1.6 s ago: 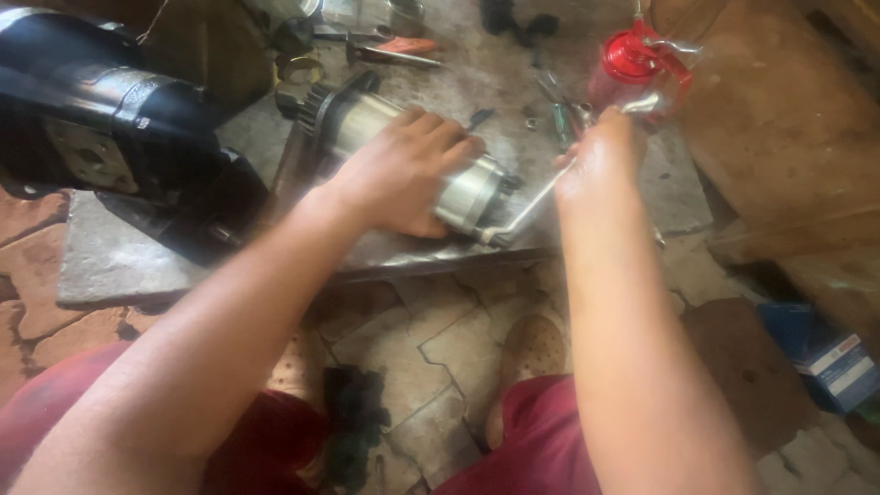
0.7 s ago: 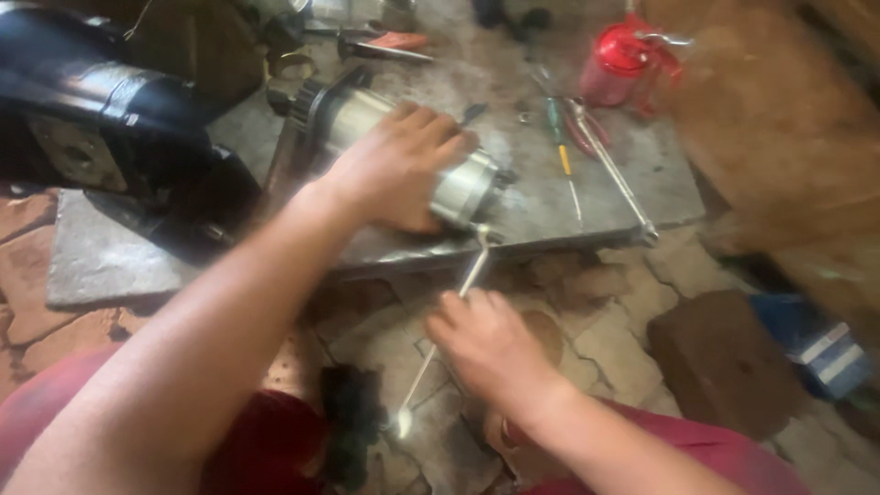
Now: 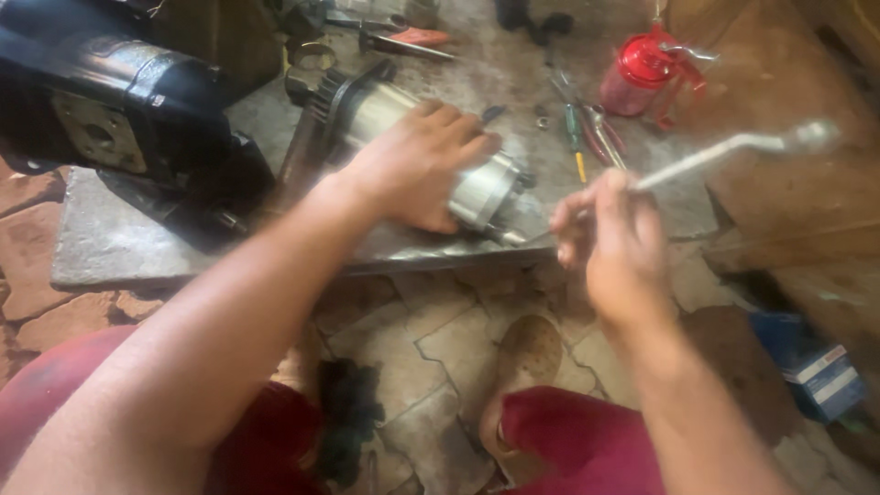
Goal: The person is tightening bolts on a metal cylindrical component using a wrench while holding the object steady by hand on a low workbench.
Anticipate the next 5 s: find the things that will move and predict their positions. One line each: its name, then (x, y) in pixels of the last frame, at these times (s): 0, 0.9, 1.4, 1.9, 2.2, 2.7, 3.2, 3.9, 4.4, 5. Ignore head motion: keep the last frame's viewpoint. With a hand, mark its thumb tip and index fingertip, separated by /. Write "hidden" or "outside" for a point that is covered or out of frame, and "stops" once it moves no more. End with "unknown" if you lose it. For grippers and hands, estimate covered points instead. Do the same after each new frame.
silver offset ring wrench: (639, 184) (455, 311) (469, 336) (578, 265) (535, 277) (528, 286) (552, 268) (602, 165) (578, 174) (571, 193)
right hand: (616, 174)/(585, 200) (444, 284)/(458, 286) (428, 341)/(454, 346) (544, 206)/(543, 228) (515, 215)/(503, 252) (511, 224)/(507, 248) (530, 210)/(528, 249) (677, 101)/(628, 123) (643, 112)/(602, 127) (575, 174)/(571, 187)

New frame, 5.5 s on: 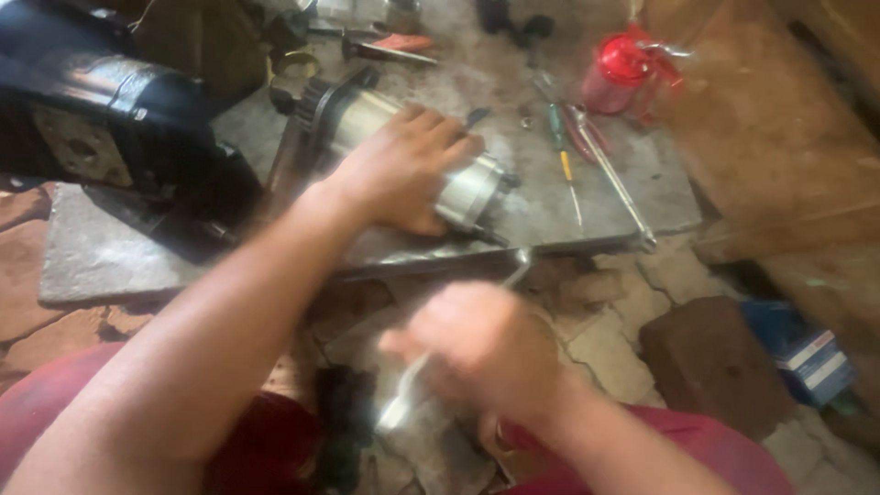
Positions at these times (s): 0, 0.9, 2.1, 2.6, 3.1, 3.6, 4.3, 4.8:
silver offset ring wrench: (461, 327) (575, 153) (565, 264) (529, 295) (526, 275) (521, 281) (572, 176) (580, 165)
right hand: (397, 339)/(431, 343) (649, 81)/(602, 105) (520, 219)/(529, 242) (510, 224)/(498, 258) (501, 234)/(498, 246) (498, 254)/(495, 261) (629, 109)/(605, 127) (694, 76)/(608, 104)

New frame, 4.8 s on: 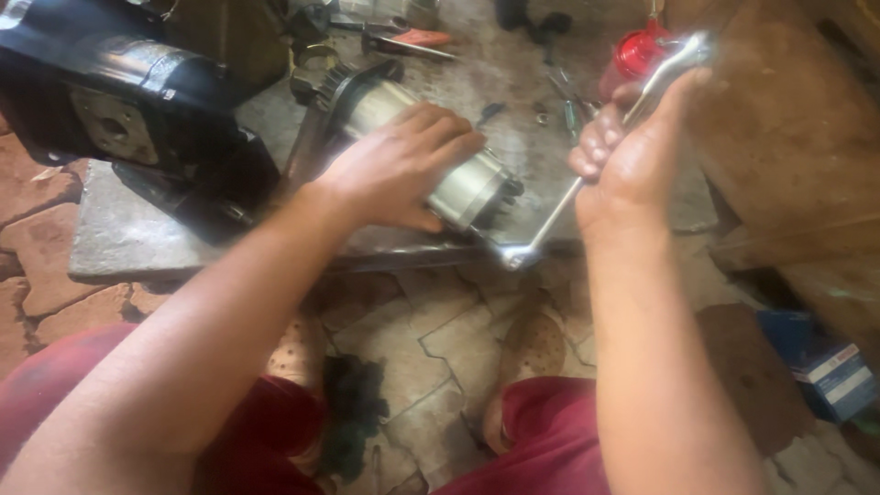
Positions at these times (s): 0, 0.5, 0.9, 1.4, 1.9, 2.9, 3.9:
silver offset ring wrench: (594, 162) (580, 153) (594, 161) (451, 285) (436, 335) (613, 160) (513, 296)
right hand: (716, 72)/(625, 100) (709, 81)/(621, 122) (739, 99)/(635, 134) (356, 335)/(424, 301) (442, 284)/(459, 275) (543, 182)/(535, 214) (485, 294)/(486, 276)

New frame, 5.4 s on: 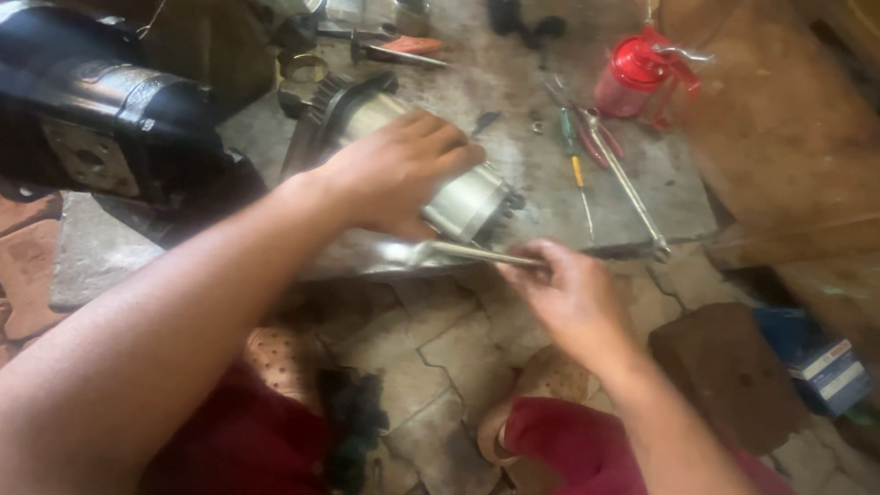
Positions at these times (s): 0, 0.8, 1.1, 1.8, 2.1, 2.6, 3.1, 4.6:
silver offset ring wrench: (474, 254) (505, 266) (486, 310) (607, 198) (593, 180) (602, 193) (578, 211) (574, 207)
right hand: (500, 268)/(511, 255) (498, 270)/(494, 270) (495, 266)/(501, 258) (555, 202)/(549, 245) (567, 176)/(554, 213) (603, 168)/(581, 202) (587, 182)/(564, 204) (587, 177)/(560, 201)

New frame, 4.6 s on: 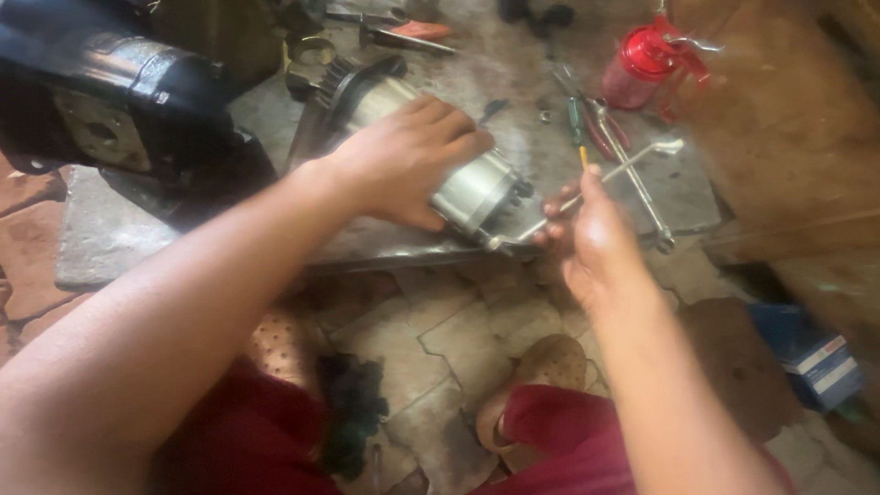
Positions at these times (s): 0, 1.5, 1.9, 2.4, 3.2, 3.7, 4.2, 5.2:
silver offset ring wrench: (580, 198) (598, 172) (427, 328) (587, 192) (571, 194) (464, 333) (533, 245) (591, 192)
right hand: (595, 168)/(566, 192) (597, 155)/(568, 183) (408, 313)/(434, 306) (543, 211)/(529, 250) (587, 156)/(564, 183) (455, 306)/(461, 300) (496, 254)/(497, 272) (607, 158)/(579, 185)

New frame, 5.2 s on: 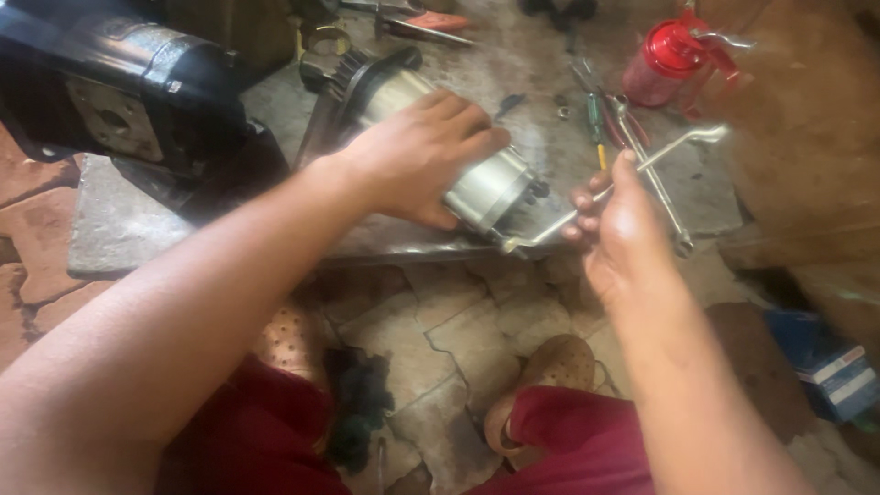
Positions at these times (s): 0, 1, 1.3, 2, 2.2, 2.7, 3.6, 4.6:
silver offset ring wrench: (610, 190) (573, 276) (550, 271) (684, 190) (647, 182) (658, 180) (626, 132) (521, 287)
silver cylindrical pump with gear end: (436, 142) (438, 138) (439, 138) (437, 140) (444, 138) (454, 126) (467, 111) (474, 105)
left hand: (451, 222)/(503, 136) (450, 221)/(506, 135) (452, 220)/(505, 134) (447, 219)/(502, 138) (450, 214)/(507, 130) (479, 197)/(521, 110) (503, 163)/(521, 107) (517, 152)/(495, 100)
right hand: (629, 154)/(598, 182) (537, 239)/(547, 269) (527, 248)/(514, 276) (687, 165)/(656, 195) (655, 153)/(629, 177) (666, 152)/(632, 176) (624, 108)/(601, 137) (499, 257)/(514, 256)

